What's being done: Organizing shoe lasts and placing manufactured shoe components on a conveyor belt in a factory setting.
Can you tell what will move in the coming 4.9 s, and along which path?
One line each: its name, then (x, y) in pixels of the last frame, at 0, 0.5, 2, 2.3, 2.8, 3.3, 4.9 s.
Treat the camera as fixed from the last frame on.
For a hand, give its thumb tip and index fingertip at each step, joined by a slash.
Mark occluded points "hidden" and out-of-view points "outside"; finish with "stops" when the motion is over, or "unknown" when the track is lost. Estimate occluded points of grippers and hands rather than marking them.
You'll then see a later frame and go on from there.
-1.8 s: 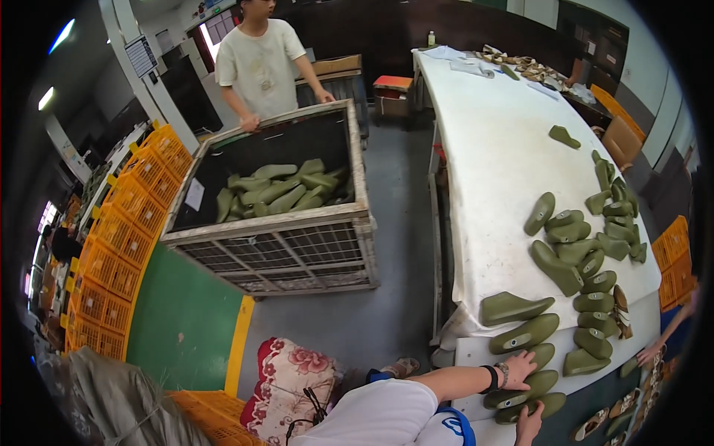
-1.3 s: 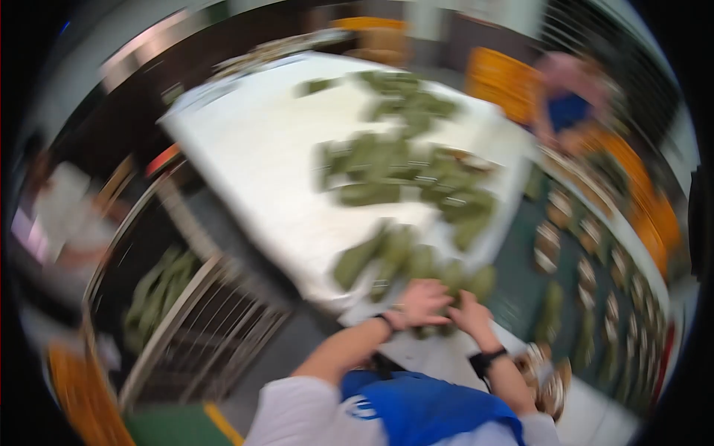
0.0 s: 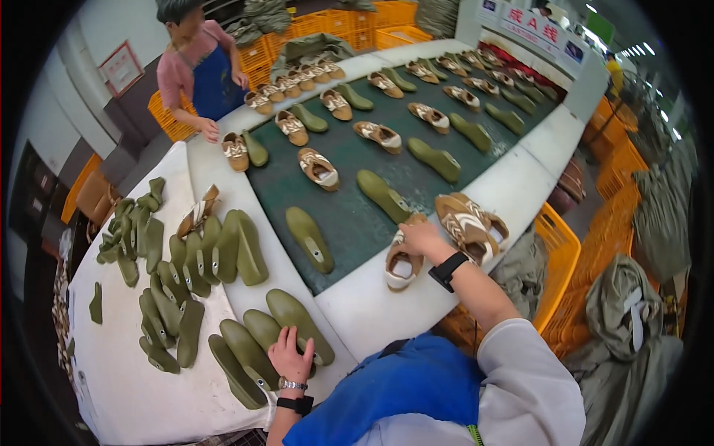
green shoe last: (309, 237) (309, 237) (309, 237) (317, 229) (334, 211) stops
green shoe last: (299, 323) (299, 323) (299, 323) (299, 323) (299, 323) (324, 295) hidden
green shoe last: (266, 332) (266, 332) (266, 332) (266, 332) (276, 334) (300, 316) (297, 301)
green shoe last: (248, 352) (248, 352) (248, 352) (248, 352) (248, 352) (248, 354) (279, 324)
green shoe last: (234, 371) (234, 371) (234, 371) (234, 371) (234, 371) (232, 378) (273, 343)
brown and white shoe upper: (405, 254) (364, 281) (281, 206) (294, 190) stops
left hand: (310, 342)/(295, 330) (371, 297)/(359, 273) (312, 351)/(290, 345) (308, 348)/(287, 343) (294, 339)/(270, 340) (260, 359)/(238, 349) (295, 371)/(277, 357)
right hand: (401, 249)/(402, 231) (385, 285)/(377, 266) (290, 230)/(280, 217) (326, 248)/(318, 229) (314, 300)/(302, 276) (312, 331)/(309, 304) (199, 205)/(201, 198)

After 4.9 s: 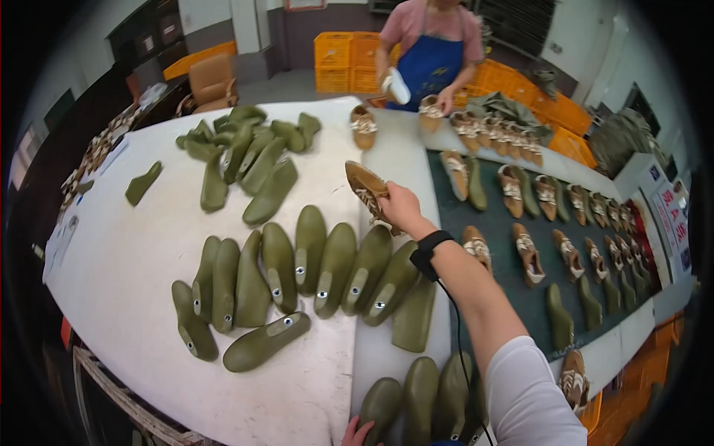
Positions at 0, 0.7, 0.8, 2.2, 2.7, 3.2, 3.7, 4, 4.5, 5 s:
green shoe last: (380, 409) hidden hidden (390, 427) stops
brown and white shoe upper: (369, 193) (543, 436) (545, 437) (600, 421) (595, 424) (582, 421) (574, 415) (518, 415) (506, 410) (509, 417)
left hand: (382, 444)/(372, 422) (512, 433)/(529, 418) (517, 432)/(534, 418) (578, 418)/(592, 405) (573, 426)/(587, 413) (566, 415)/(577, 400) (541, 417)/(553, 400) (495, 414)/(509, 399) (485, 427)/(495, 398) (414, 368)/(428, 337)
right hand: (386, 200)/(392, 194) (557, 420)/(573, 394) (557, 425)/(576, 399) (590, 421)/(601, 411) (579, 427)/(586, 422) (562, 424)/(579, 409) (565, 419)/(574, 410) outside outside (544, 433)/(548, 430)

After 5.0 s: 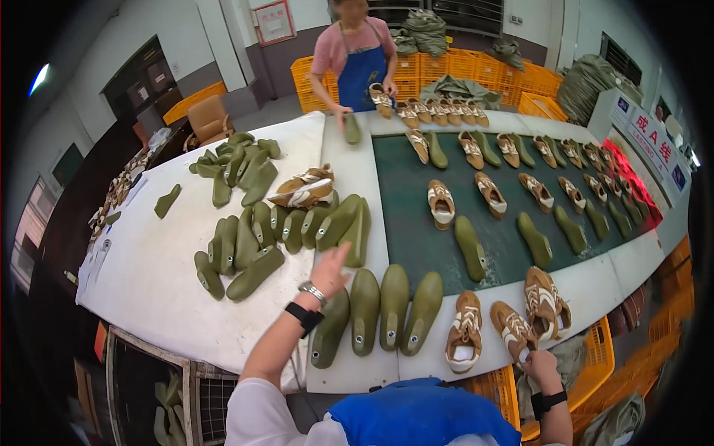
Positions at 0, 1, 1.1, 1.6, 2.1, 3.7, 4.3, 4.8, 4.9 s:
brown and white shoe upper: (301, 187) (350, 167) (420, 201) (497, 339) (497, 292) (486, 308) (498, 318) (492, 323) (492, 323)
left hand: (347, 273)/(348, 243) (329, 200)/(319, 196) (362, 234)/(361, 223) (446, 341)/(451, 332) (453, 294)/(457, 279) (474, 298)/(481, 298) (444, 312)/(444, 308) (439, 339)/(439, 332) (443, 341)/(444, 332)
right hand: (524, 363)/(529, 360) (473, 313)/(470, 310) (488, 296)/(475, 291) (488, 365)/(484, 344) (467, 362)/(490, 334) (494, 334)/(510, 312) (505, 328)/(510, 312) (525, 345)/(527, 335) (523, 342)/(528, 330)

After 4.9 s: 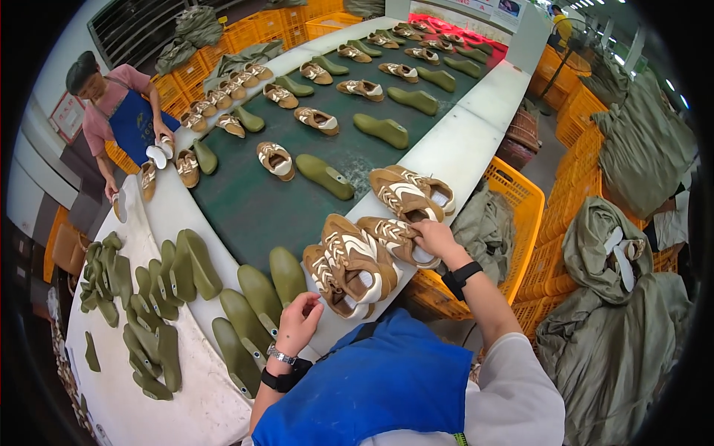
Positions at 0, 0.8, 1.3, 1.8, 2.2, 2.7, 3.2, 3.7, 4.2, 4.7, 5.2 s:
green shoe last: (289, 278) (289, 278) (289, 278) (292, 280) (272, 238) (271, 212) (270, 201) stops
brown and white shoe upper: (404, 196) (408, 217) (411, 207) stops
brown and white shoe upper: hidden hidden hidden hidden hidden hidden (148, 256) (126, 257) (195, 312) (230, 306) (235, 198)
right hand: (416, 240)/(413, 227) (430, 209)/(427, 207) (446, 201)/(444, 191) (304, 327)/(300, 311) (273, 222)/(274, 226) (300, 231)/(293, 231) (285, 289)/(274, 286) (269, 288)/(253, 278) (222, 301)/(200, 286) (273, 349)/(254, 335) (246, 205)/(243, 199)

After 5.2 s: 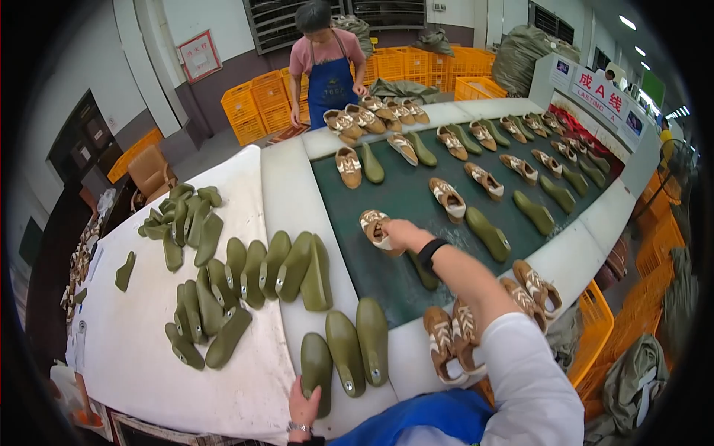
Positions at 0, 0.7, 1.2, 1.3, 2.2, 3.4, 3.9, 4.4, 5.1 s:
green shoe last: (345, 351) (345, 351) (355, 335) (358, 335) (352, 351) stops
green shoe last: (228, 337) (228, 337) (228, 337) (228, 337) (295, 373) stops
green shoe last: (183, 312) (183, 312) (183, 312) (183, 312) (183, 312) (183, 312) (183, 309) (212, 340) (275, 376)
green shoe last: (194, 310) (194, 310) (194, 310) (194, 310) (194, 310) (199, 302) (216, 307) stops
left hand: (320, 390)/(299, 377) (318, 386)/(299, 374) (343, 367)/(314, 361) (350, 371)/(319, 361) (306, 391)/(315, 387) (212, 316)/(197, 310) (190, 318)/(174, 314) (228, 361)/(221, 365) (190, 348)/(176, 345)
right hand: (389, 243)/(386, 235) (372, 264)/(359, 258) (341, 365)/(342, 340) (348, 370)/(345, 343) (362, 375)/(358, 352) (361, 382)/(357, 360) (362, 381)/(358, 359) (362, 377)/(357, 355) (365, 369)/(360, 346)

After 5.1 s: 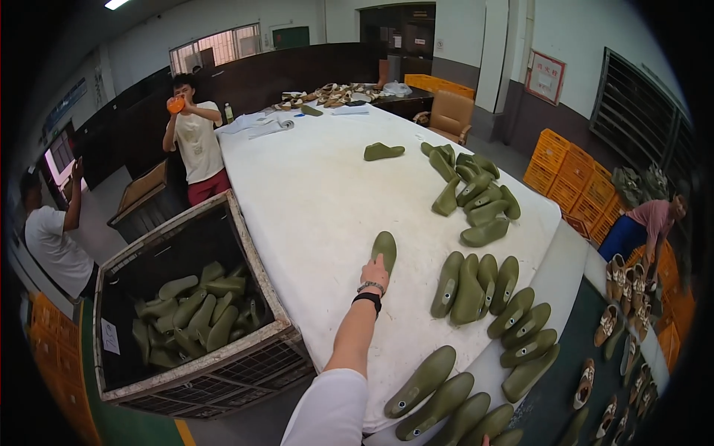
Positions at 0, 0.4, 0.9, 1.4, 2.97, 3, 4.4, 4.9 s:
green shoe last: (508, 438) (508, 438) (508, 438) (508, 438) (508, 438) (508, 438) outside (528, 445)
green shoe last: (383, 256) (401, 306) (410, 358) (405, 363) (407, 363) (407, 364) (404, 374) (404, 374)
left hand: (388, 270)/(380, 252) (389, 326)/(382, 316) (403, 384)/(396, 362) (397, 387)/(411, 363) (394, 394)/(405, 366) (394, 394)/(405, 366) outside/(460, 429) outside/(449, 429)
right hand: outside/(488, 435) (472, 445)/(492, 431) (475, 439)/(494, 427) (478, 441)/(490, 430) (483, 438)/(491, 430) (483, 438)/(490, 430) outside (547, 444)/(546, 440)

